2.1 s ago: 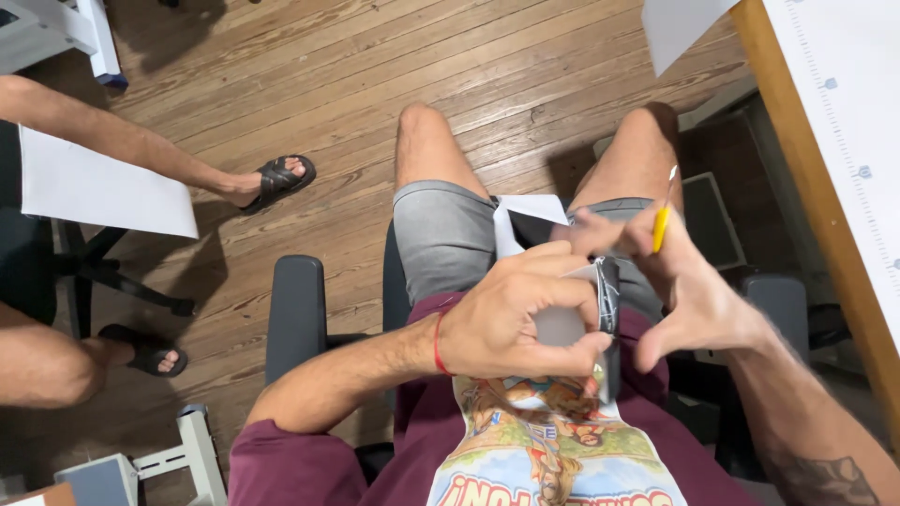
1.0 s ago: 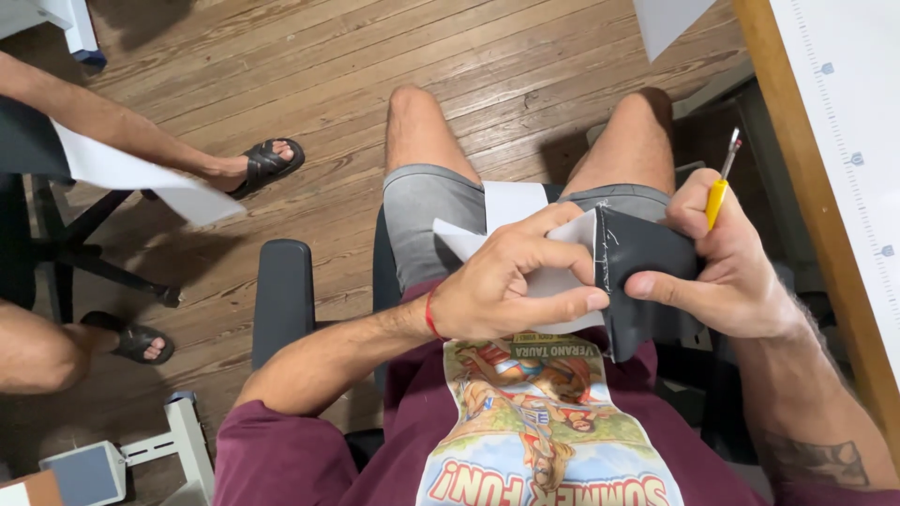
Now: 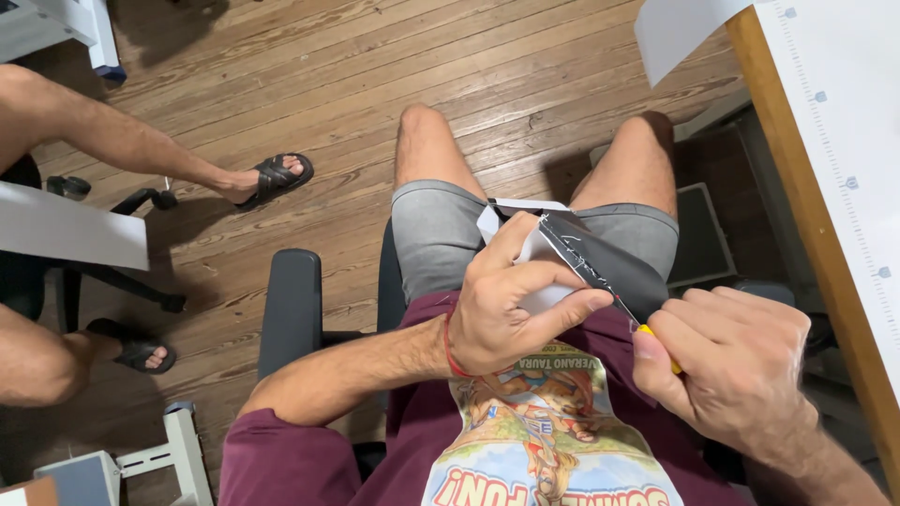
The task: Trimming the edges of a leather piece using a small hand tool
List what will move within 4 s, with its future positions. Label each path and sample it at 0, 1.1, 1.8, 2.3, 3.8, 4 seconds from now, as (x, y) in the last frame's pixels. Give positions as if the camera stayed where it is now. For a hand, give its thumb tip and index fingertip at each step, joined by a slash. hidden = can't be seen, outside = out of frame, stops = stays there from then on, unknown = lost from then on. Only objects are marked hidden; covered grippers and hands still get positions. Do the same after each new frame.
yellow-handled seam ripper: (647, 333) (700, 217) (691, 255) (712, 260) (633, 331) (632, 328)
black leather piece stitched to white fabric: (588, 264) (600, 276) (611, 312) (619, 299) (583, 263) (586, 262)
left hand: (606, 300)/(589, 284) (614, 321)/(602, 305) (599, 338)/(577, 338) (610, 347)/(588, 335) (594, 297)/(587, 282) (596, 296)/(588, 281)
right hand: (644, 321)/(679, 358) (699, 271)/(665, 245) (614, 332)/(681, 293) (626, 338)/(694, 297) (627, 336)/(673, 367) (619, 330)/(671, 363)

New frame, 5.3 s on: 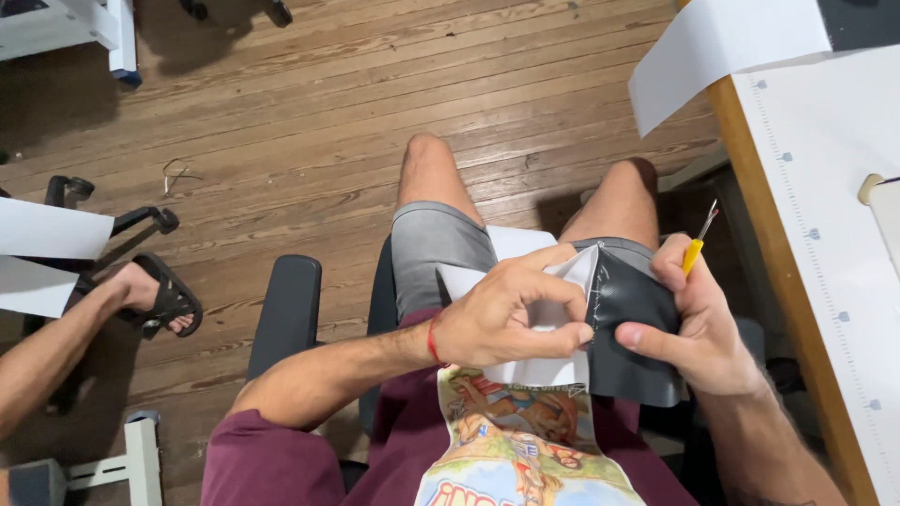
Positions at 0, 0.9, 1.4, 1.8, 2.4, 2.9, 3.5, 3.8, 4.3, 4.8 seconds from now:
yellow-handled seam ripper: (693, 250) (644, 234) (687, 251) (625, 346) (619, 325) (646, 322) (625, 330) (618, 321) (617, 306) (674, 299)
black leather piece stitched to white fabric: (602, 312) (596, 286) (568, 279) (569, 287) (568, 279) (562, 261) (568, 268) (566, 268) (563, 262) (563, 246)
left hand: (590, 332)/(569, 344) (599, 317)/(603, 314) (579, 299)/(568, 294) (588, 311)/(574, 299) (585, 304)/(570, 291) (579, 286)/(569, 273) (585, 298)/(573, 278) (584, 297)/(574, 276) (583, 286)/(570, 270) (580, 272)/(571, 254)
right hand: (623, 327)/(673, 289) (584, 292)/(632, 268) (696, 278)/(638, 269) (628, 351)/(651, 377) (622, 338)/(639, 362) (660, 331)/(637, 363) (620, 333)/(632, 352) (619, 332)/(632, 353) (628, 317)/(608, 343) (686, 311)/(650, 342)

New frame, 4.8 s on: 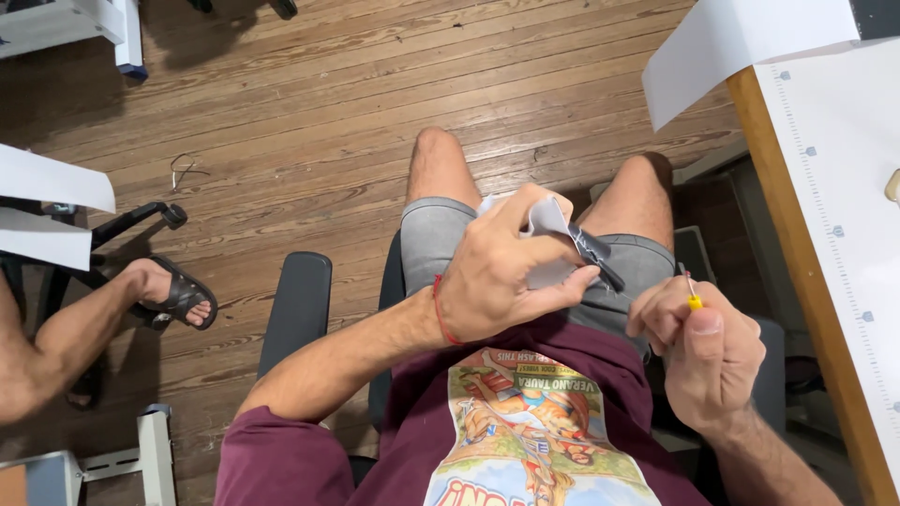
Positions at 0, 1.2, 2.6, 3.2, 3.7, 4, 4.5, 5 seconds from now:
yellow-handled seam ripper: (695, 301) (684, 224) (713, 192) (662, 202) (657, 204) (677, 131) (623, 108) (558, 133)
black leather piece stitched to white fabric: (579, 246) (612, 261) (630, 231) (594, 244) (586, 269) (598, 224) (584, 218) (559, 208)
left hand: (597, 273)/(588, 254) (593, 304)/(571, 293) (624, 275)/(609, 280) (582, 285)/(554, 250) (571, 318)/(558, 310) (591, 267)/(581, 268) (600, 255)/(591, 254) (587, 235)/(577, 232)
right hand: (708, 314)/(669, 344) (613, 296)/(668, 252) (726, 176)/(725, 179) (587, 260)/(651, 230) (607, 293)/(651, 236) (631, 241)/(669, 168) (615, 227)/(629, 150) (577, 205)/(506, 152)

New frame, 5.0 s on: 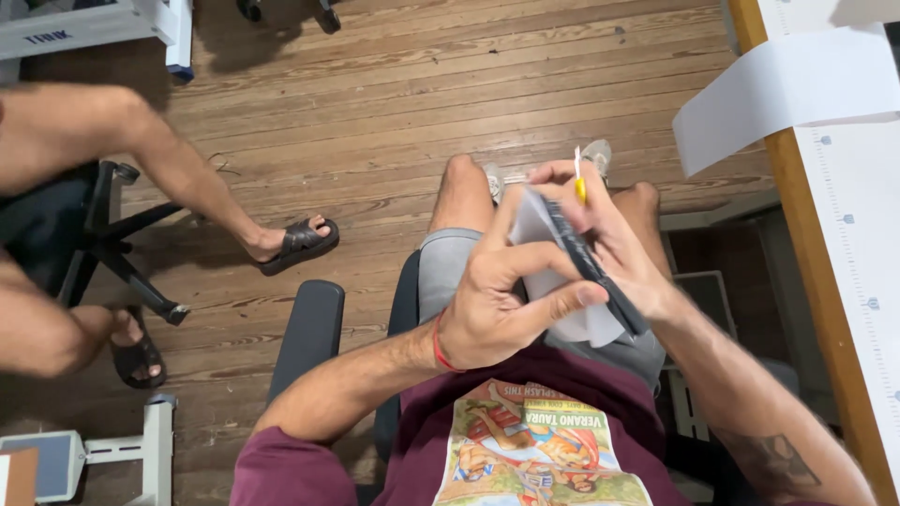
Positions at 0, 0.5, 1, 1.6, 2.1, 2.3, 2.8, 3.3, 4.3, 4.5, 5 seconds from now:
yellow-handled seam ripper: (579, 187) (629, 326) (633, 308) (636, 313) (625, 299) (622, 292) (712, 240) (652, 210) (690, 191) (698, 187) (674, 289)
black leather piece stitched to white fabric: (574, 261) (549, 249) (552, 253) (553, 248) (552, 247) (548, 243) (555, 241) (606, 283) (651, 279) (630, 278) (540, 224)
left hand: (599, 294)/(590, 288) (583, 276)/(574, 267) (588, 286)/(578, 263) (586, 282)/(581, 258) (578, 276)/(569, 258) (575, 271)/(560, 261) (584, 280)/(561, 268) (584, 342)/(559, 334) (603, 347)/(601, 345) (609, 349)/(615, 344) (567, 267)/(574, 257)
right hand: (592, 264)/(526, 197) (626, 327)/(669, 354) (637, 323)/(664, 337) (643, 315)/(664, 341) (631, 320)/(618, 325) (629, 310)/(610, 321) (715, 256)/(675, 294) (617, 352)/(627, 247) (672, 302)/(745, 260) (651, 298)/(689, 229) (672, 297)/(684, 319)

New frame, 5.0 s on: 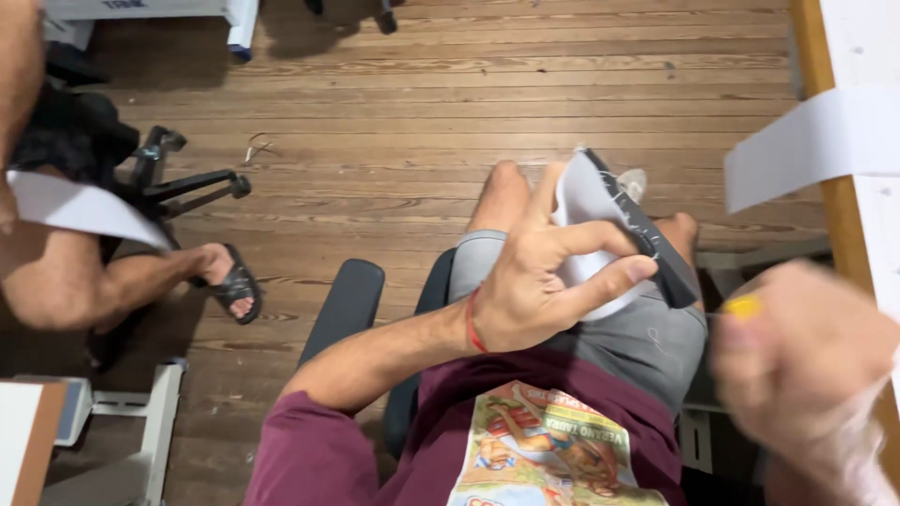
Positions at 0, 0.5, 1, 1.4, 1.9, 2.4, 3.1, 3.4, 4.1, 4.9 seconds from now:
yellow-handled seam ripper: (742, 306) (675, 324) (773, 303) (736, 210) (753, 203) (745, 327) (688, 354) (681, 327) (790, 222) (775, 232)
black leather piece stitched to white fabric: (619, 225) (626, 243) (628, 234) (655, 280) (652, 284) (632, 257) (625, 256) (619, 244) (651, 278) (665, 270)
left hand: (642, 269)/(647, 262) (651, 287)/(642, 274) (647, 277)/(632, 264) (660, 324)/(638, 320) (659, 323)/(652, 323) (651, 299)/(641, 296) (650, 305)/(640, 293) (650, 294)/(633, 292) (652, 328)/(635, 320) (656, 323)/(631, 320)
right hand: (742, 312)/(747, 338) (669, 334)/(708, 370) (786, 316)/(732, 322) (662, 319)/(725, 259) (675, 302)/(734, 254) (757, 341)/(772, 361) (683, 357)/(736, 403) (692, 353)/(705, 366) (757, 331)/(733, 236) (669, 302)/(752, 270)

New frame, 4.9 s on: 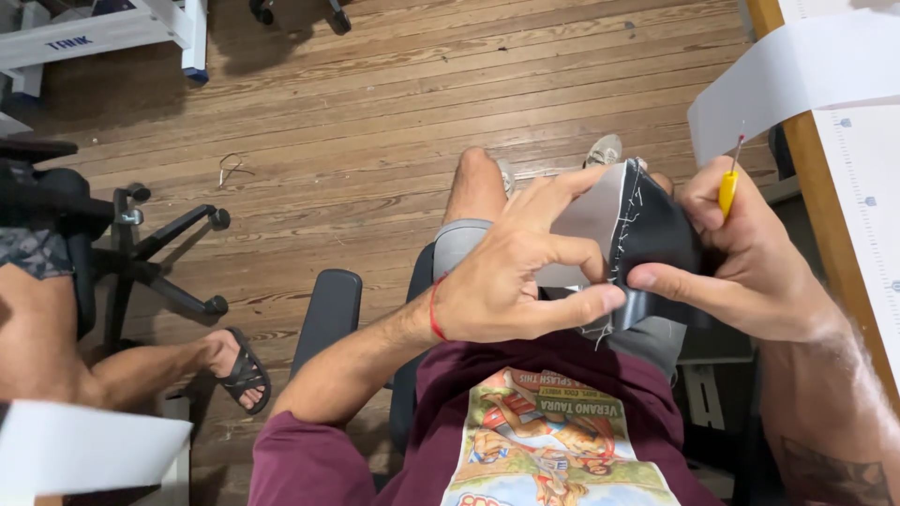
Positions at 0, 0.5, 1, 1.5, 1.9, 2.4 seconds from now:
yellow-handled seam ripper: (728, 187) (723, 159) (650, 165) (636, 300) (631, 285) (745, 220)
black leather piece stitched to white fabric: (624, 242) (628, 245) (580, 239) (560, 232) (563, 226) (590, 232)
left hand: (618, 298)/(595, 298) (620, 294)/(610, 305) (600, 266)/(595, 262) (595, 262)/(588, 247) (599, 258)/(593, 258) (614, 278)/(601, 273)
right hand: (637, 273)/(712, 228) (648, 263)/(704, 207) (663, 194)/(617, 195) (640, 311)/(676, 337) (638, 302)/(652, 312) (717, 251)/(652, 203)

